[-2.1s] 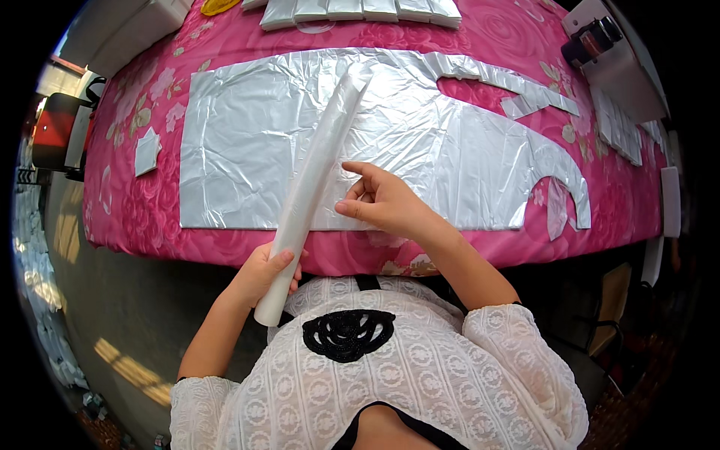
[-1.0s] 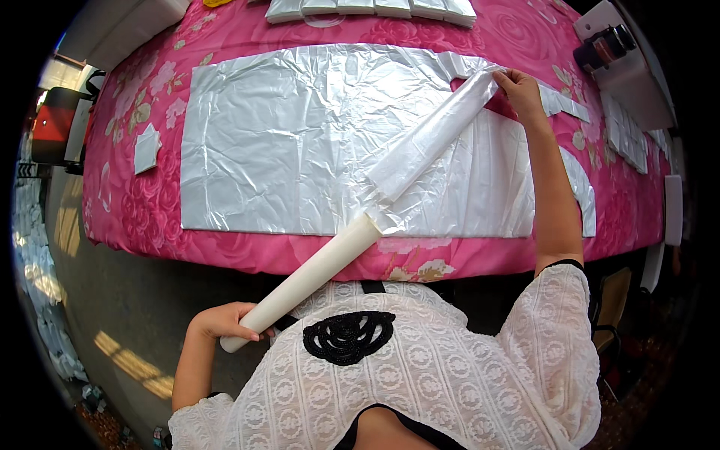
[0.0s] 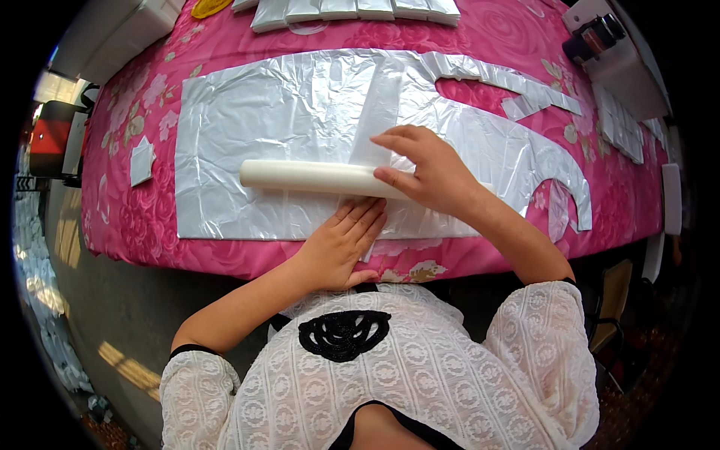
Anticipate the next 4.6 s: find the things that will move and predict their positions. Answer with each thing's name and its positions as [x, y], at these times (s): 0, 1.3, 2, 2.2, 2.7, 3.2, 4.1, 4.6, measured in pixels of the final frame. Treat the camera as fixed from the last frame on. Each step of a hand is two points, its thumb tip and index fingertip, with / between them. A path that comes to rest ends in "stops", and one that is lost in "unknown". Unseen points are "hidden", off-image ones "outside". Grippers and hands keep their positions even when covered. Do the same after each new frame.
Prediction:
white plastic tube: [369, 180] [373, 76] [373, 82] stops
thin translucent plastic apron: [371, 154] [375, 170] [375, 192] [380, 183] [373, 151] [372, 159] [372, 153] [378, 149]
left hand: [378, 274]/[381, 214] [358, 278]/[389, 243] [356, 229]/[372, 200] [361, 202]/[363, 174] [382, 215]/[374, 166] [364, 192]/[369, 177] [360, 167]/[344, 136] [377, 173]/[371, 128]
right hand: [388, 163]/[381, 131] [397, 89]/[379, 62] [399, 214]/[384, 198] [399, 192]/[391, 185] [390, 171]/[398, 165] [395, 177]/[380, 145] [391, 155]/[396, 165] [385, 146]/[402, 163]

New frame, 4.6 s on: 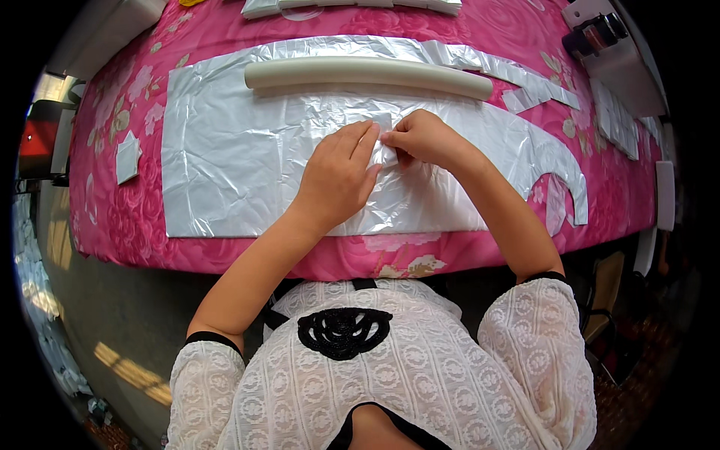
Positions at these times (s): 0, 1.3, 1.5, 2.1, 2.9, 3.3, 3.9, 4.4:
white plastic tube: [369, 72] [369, 72] [369, 72] [374, 66] [383, 167] [394, 165] stops
thin translucent plastic apron: [377, 142] [227, 279] [144, 208] [118, 169] hidden hidden hidden hidden
thin translucent plastic apron: hidden hidden hidden [365, 136] [365, 136] [388, 145] [346, 153] [343, 156]
left hand: [373, 166]/[368, 119] [253, 278]/[256, 274] [151, 216]/[142, 205] [191, 175]/[176, 145] [406, 195]/[406, 144] [415, 194]/[418, 149] [329, 190]/[332, 190] [323, 216]/[320, 198]
right hand: [381, 137]/[399, 155] [250, 304]/[229, 254] [291, 262]/[280, 207] [388, 94]/[402, 54] [552, 155]/[558, 143] [552, 154]/[555, 147] [363, 241]/[352, 199] [360, 225]/[358, 187]

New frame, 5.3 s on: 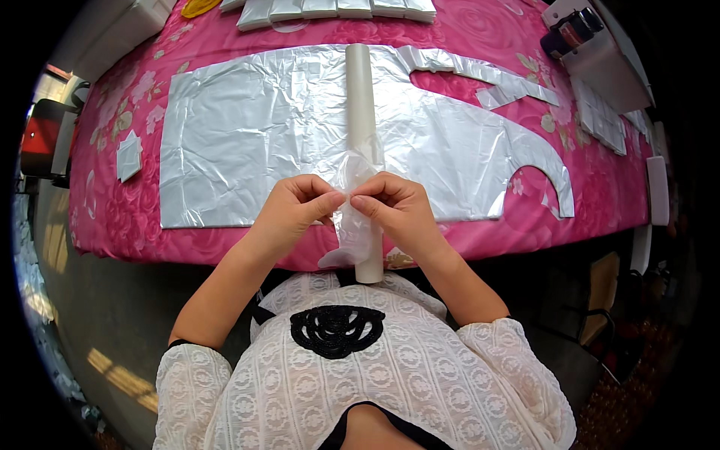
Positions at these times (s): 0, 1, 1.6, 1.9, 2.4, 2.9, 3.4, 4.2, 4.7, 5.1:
white plastic tube: [364, 161] [364, 161] [363, 160] [372, 161] [387, 162] stops
thin translucent plastic apron: [341, 163] [352, 155] [308, 149] [297, 151] [295, 149] [302, 150] [314, 145] [328, 144] [314, 143] [299, 146]
left hand: [340, 196]/[336, 202] [279, 170]/[285, 172] [202, 145]/[209, 149] [175, 148]/[179, 152] [155, 135]/[151, 130] [369, 179]/[372, 137] [369, 181]/[370, 138] [362, 149]/[359, 100] [228, 137]/[224, 124] [194, 181]/[193, 160]
right hand: [355, 200]/[355, 198] [531, 161]/[525, 156] [364, 270]/[388, 271] [377, 265]/[391, 269] [385, 266]/[399, 271] [388, 270]/[401, 273] [386, 58]/[380, 64] [515, 22]/outside [449, 63]/[483, 31] [441, 144]/[442, 106]

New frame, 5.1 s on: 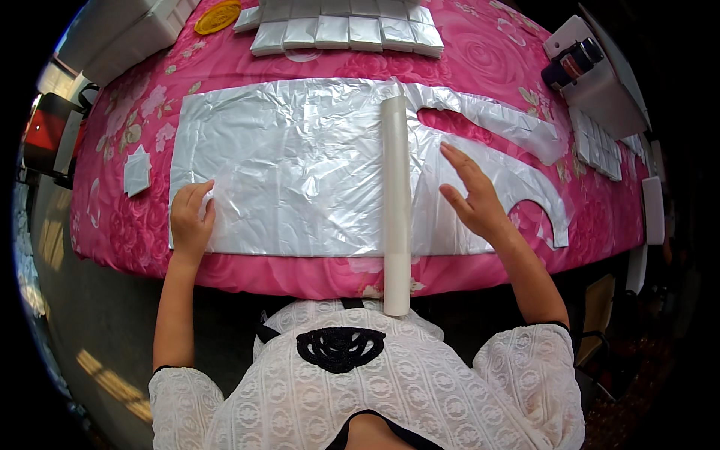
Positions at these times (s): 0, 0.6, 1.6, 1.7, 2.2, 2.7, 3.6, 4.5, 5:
white plastic tube: [397, 204] [294, 195] [202, 197] [203, 191] [267, 173] [309, 164] [301, 254] [347, 251] [344, 177]
thin translucent plastic apron: [304, 169] [270, 168] [198, 168] [197, 159] [263, 127] [318, 122] [315, 223] [366, 168] [354, 158]
left hand: [205, 202]/[206, 182] [170, 220]/[170, 210] [224, 288]/[221, 264] [213, 302]/[233, 269] [285, 304]/[295, 274] [302, 274]/[315, 264] [279, 307]/[294, 300] [265, 287]/[271, 255] [334, 274]/[341, 218]
right hand: [447, 182]/[450, 145] [253, 329]/[223, 298] [190, 177]/[211, 128] [181, 169]/[191, 152] [231, 149]/[240, 123] [273, 201]/[285, 172] [357, 137]/[356, 144] [427, 99]/[425, 104] [387, 99]/[388, 103]

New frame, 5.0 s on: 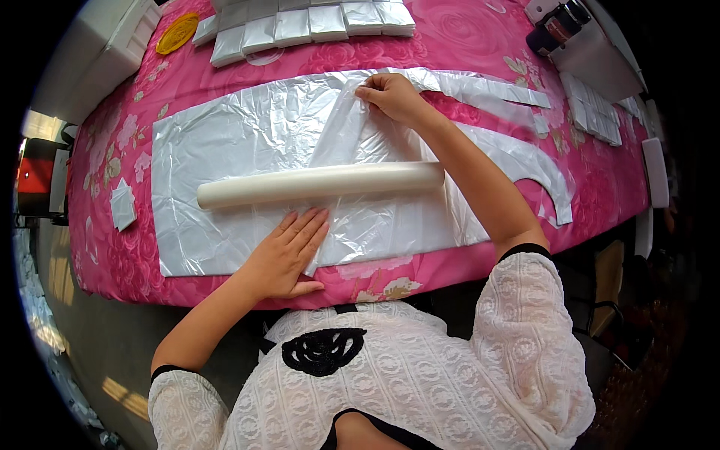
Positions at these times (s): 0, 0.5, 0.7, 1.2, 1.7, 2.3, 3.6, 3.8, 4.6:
white plastic tube: [322, 181] [338, 184] [426, 120] [336, 183] [307, 103] stops
thin translucent plastic apron: [330, 160] [329, 163] [338, 173] [325, 208] [323, 196] [325, 207] [324, 188] [323, 220] [318, 185]
left hand: [325, 283]/[324, 225] [342, 296]/[340, 238] [344, 294]/[341, 237] [366, 291]/[352, 245] [324, 292]/[339, 264] [314, 241]/[318, 211] [313, 226]/[324, 201] [310, 248]/[319, 226] [329, 215]/[310, 167]
right hand: [357, 90]/[359, 94] [366, 197]/[349, 168] [440, 145]/[444, 115] [373, 186]/[349, 162] [347, 127]/[316, 105] [347, 218]/[334, 208] [353, 197]/[324, 190] [348, 225]/[329, 223] [320, 185]/[342, 195]

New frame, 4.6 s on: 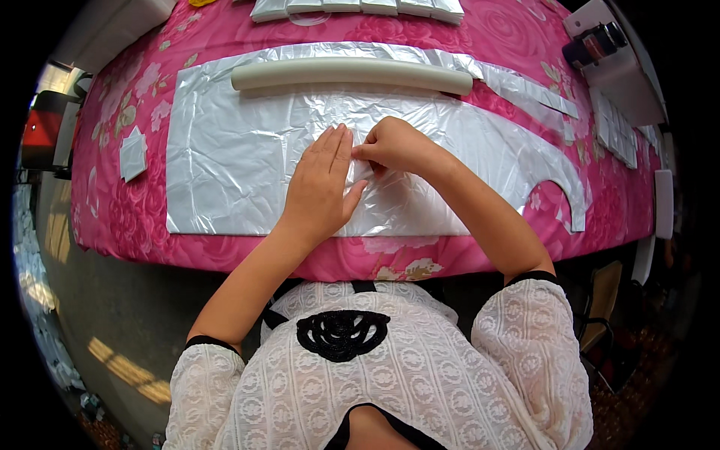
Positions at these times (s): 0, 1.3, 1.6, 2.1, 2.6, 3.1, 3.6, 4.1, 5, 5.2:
thin translucent plastic apron: [352, 152] [262, 272] [213, 234] [136, 159] hidden hidden hidden hidden hidden hidden
small stack of folded plastic aprons: [133, 154] [133, 154] [133, 154] [136, 158] [140, 155] [256, 184] [278, 198] [288, 187] [305, 154] [305, 152]
left hand: [359, 184]/[349, 131] [268, 263]/[279, 264] [199, 245]/[194, 232] [132, 168]/[136, 161] [137, 158]/[141, 155] [281, 195]/[251, 174] [306, 209]/[252, 161] [318, 194]/[280, 157] [320, 170]/[324, 148] [324, 171]/[327, 150]
right hand: [353, 153]/[374, 166] [253, 270]/[236, 243] [221, 228]/[217, 219] [149, 150]/[155, 121] [153, 155]/[160, 145] [285, 183]/[266, 115] [288, 214]/[288, 136] [299, 195]/[289, 162] [432, 11]/[452, 24] [432, 7]/[445, 17]

